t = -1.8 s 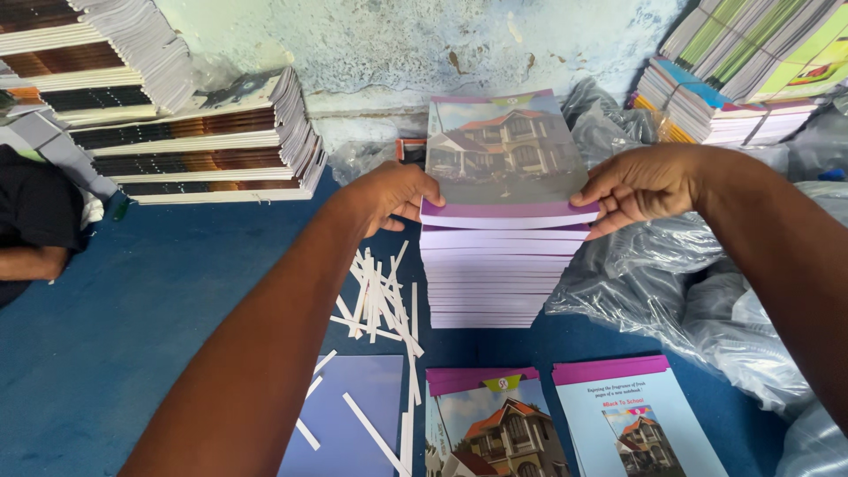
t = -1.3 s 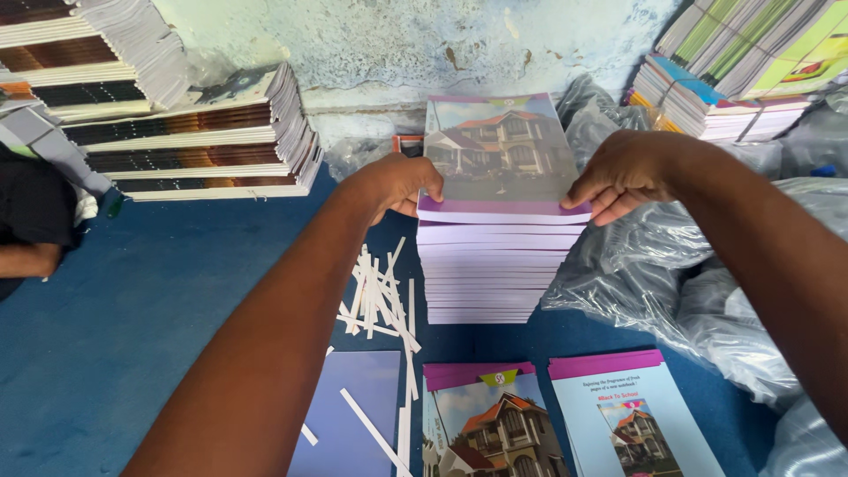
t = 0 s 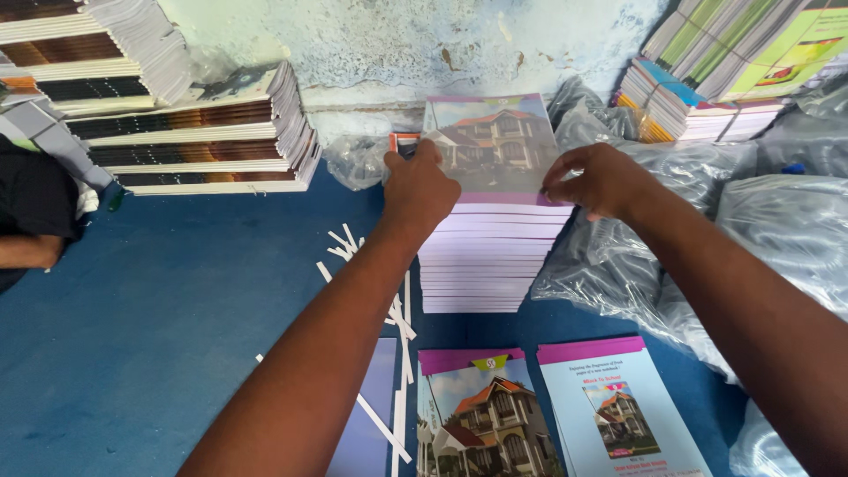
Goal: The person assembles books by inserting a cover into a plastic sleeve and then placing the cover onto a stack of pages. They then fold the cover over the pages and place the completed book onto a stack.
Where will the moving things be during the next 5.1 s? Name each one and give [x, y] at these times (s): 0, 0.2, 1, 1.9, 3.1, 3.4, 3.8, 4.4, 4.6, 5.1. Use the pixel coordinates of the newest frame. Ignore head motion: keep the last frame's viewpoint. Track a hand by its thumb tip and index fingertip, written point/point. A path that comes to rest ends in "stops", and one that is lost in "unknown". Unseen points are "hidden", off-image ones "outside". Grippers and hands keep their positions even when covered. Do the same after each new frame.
bunch of house-picture front covers: [488, 424] [488, 424] [488, 424] [481, 432] [489, 404] [502, 404] [504, 428] [502, 435] stops
left hand: [441, 187]/[433, 161] [436, 195]/[437, 188] [402, 285]/[387, 261] [416, 476]/[406, 459] [480, 471]/[478, 442] outside/[502, 453] outside/[517, 470] outside/[460, 432] outside/[505, 452] outside/[521, 467]
right hand: [551, 196]/[551, 191] [549, 198]/[549, 193] [594, 277]/[593, 236] outside/[519, 466] outside/[502, 454] outside/[509, 447] [531, 463]/[517, 454] [536, 459]/[526, 453] [537, 457]/[524, 452] [544, 459]/[530, 446]

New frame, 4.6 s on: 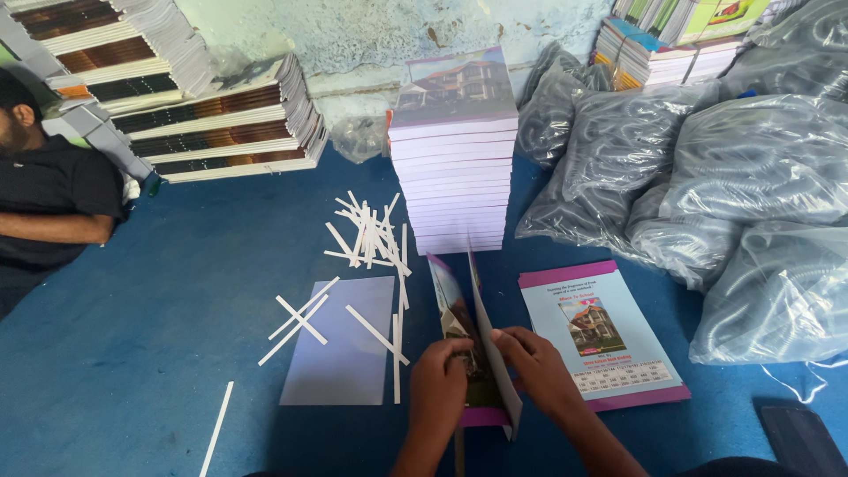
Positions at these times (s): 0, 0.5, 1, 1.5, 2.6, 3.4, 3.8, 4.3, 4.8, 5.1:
bunch of house-picture front covers: [476, 339] [479, 336] [484, 336] [493, 333] [484, 336] stops
left hand: [461, 347]/[471, 331] [504, 355]/[484, 341] [486, 348]/[481, 362] [492, 340]/[481, 371] [471, 338]/[469, 364] [471, 338]/[464, 366] [462, 337]/[464, 347] [460, 333]/[461, 361] [458, 338]/[452, 362] [451, 343]/[440, 323]
right hand: [497, 333]/[495, 342] [503, 334]/[499, 337] [517, 335]/[500, 323] [502, 333]/[498, 331] [507, 341]/[502, 327] [513, 338]/[507, 325] stops

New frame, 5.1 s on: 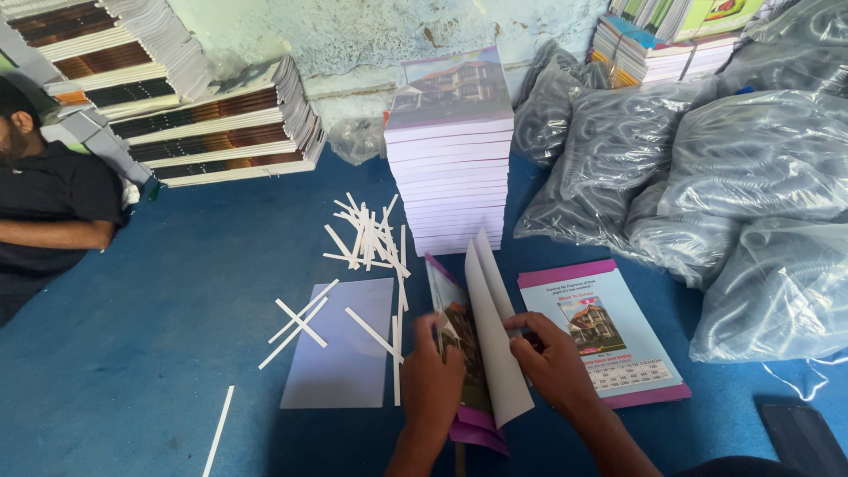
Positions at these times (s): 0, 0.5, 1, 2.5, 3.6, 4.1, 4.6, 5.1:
bunch of house-picture front covers: [478, 339] [478, 332] [479, 341] [456, 349] [451, 367] stops
left hand: [451, 344]/[439, 324] [488, 338]/[465, 362] [456, 340]/[459, 359] [426, 361]/[404, 319] [402, 373]/[388, 352] [498, 383]/[488, 353] [545, 381]/[516, 362] [554, 373]/[550, 375]
right hand: [516, 342]/[506, 326] [505, 336]/[502, 330] [514, 344]/[504, 329] [494, 352]/[491, 358] [532, 395]/[538, 376] [601, 379]/[605, 355] [619, 386]/[648, 356] [618, 398]/[647, 374]

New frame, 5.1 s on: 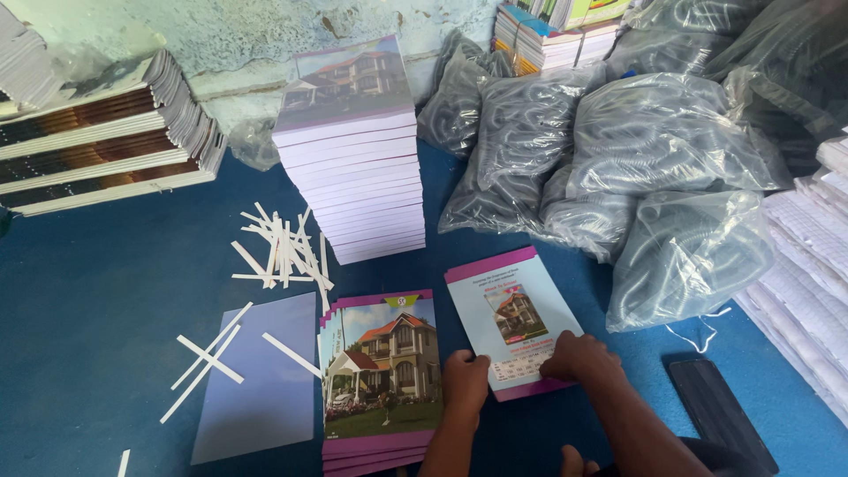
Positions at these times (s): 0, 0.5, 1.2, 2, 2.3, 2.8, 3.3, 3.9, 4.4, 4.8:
bunch of light blue back covers with purple borders: [515, 321] [501, 312] [502, 312] [499, 318] [496, 319] [497, 316] [493, 319] [493, 317] [487, 316] [497, 314]
left hand: [485, 359]/[483, 361] [479, 327]/[478, 328] [505, 318]/[505, 325] [490, 315]/[492, 325] [491, 302]/[493, 310] [482, 303]/[486, 309] [461, 307]/[466, 301] [491, 297]/[480, 317] [482, 303]/[477, 317] [489, 304]/[489, 327]
right hand: [544, 373]/[569, 345] [514, 354]/[520, 323] [499, 308]/[495, 301] [494, 317]/[494, 307] [493, 323]/[492, 308] [499, 318]/[504, 306] [499, 318]/[507, 304] [499, 321]/[501, 306] [497, 320]/[512, 303] [492, 330]/[501, 303]

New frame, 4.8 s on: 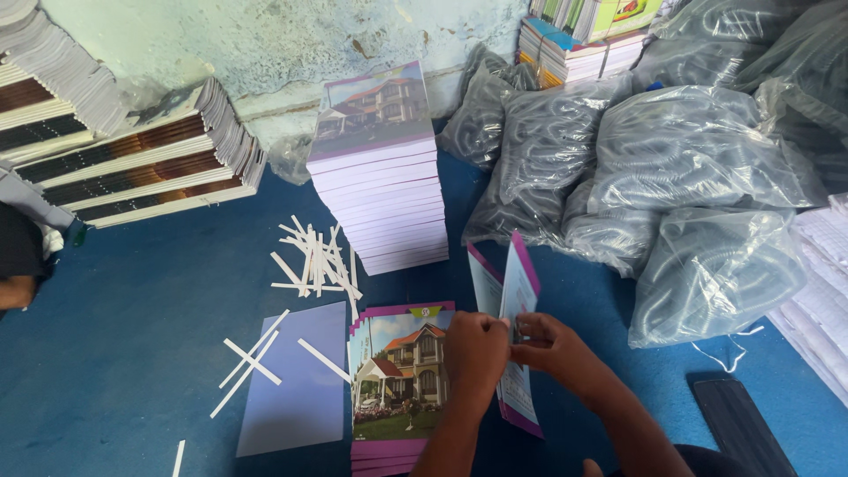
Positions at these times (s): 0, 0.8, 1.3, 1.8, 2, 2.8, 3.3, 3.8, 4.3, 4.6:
left hand: [505, 321]/[505, 344] [497, 317]/[494, 320] [510, 322]/[504, 334] [505, 322]/[502, 328] [507, 323]/[509, 335] [489, 320]/[495, 321] [506, 326]/[502, 336] [496, 314]/[500, 345] [478, 328]/[470, 298] [502, 316]/[503, 350]

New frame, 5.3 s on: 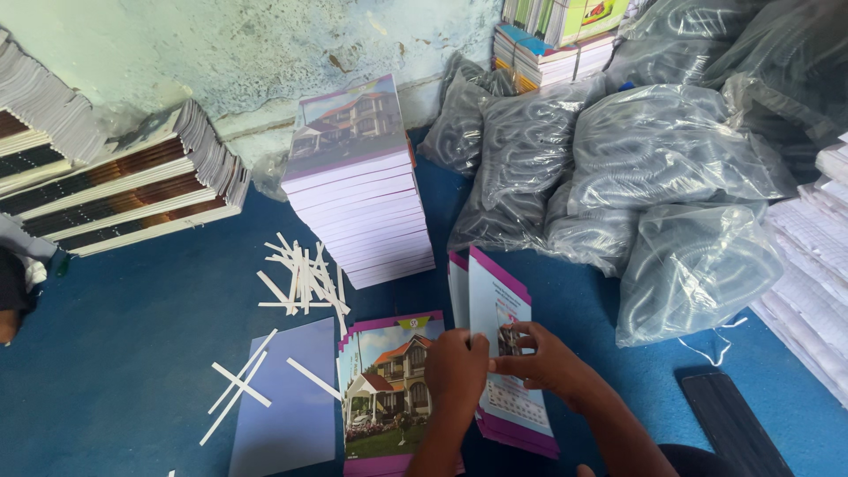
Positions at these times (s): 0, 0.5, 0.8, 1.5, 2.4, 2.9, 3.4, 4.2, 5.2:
bunch of house-picture front covers: [395, 394] [395, 394] [395, 394] [395, 394] [395, 394] [395, 394] [395, 394] [369, 376] [381, 340]
bunch of light blue back covers with purple borders: [502, 348] [487, 361] [494, 361] [492, 311] [481, 342] [411, 391] [403, 399] [402, 402] [415, 370]
left hand: [478, 337]/[481, 356] [464, 351]/[426, 325] [463, 357]/[457, 339] [443, 335]/[421, 321] [428, 326]/[417, 317] [364, 371]/[354, 367] [361, 397]/[345, 396] [357, 405]/[349, 400] [370, 391]/[367, 372]
right hand: [491, 361]/[513, 332] [495, 355]/[522, 344] [502, 353]/[532, 341] [517, 316]/[535, 303] [515, 325]/[538, 298] [456, 408]/[465, 370] [443, 411]/[454, 372] [445, 412]/[459, 376] [452, 367]/[460, 349]

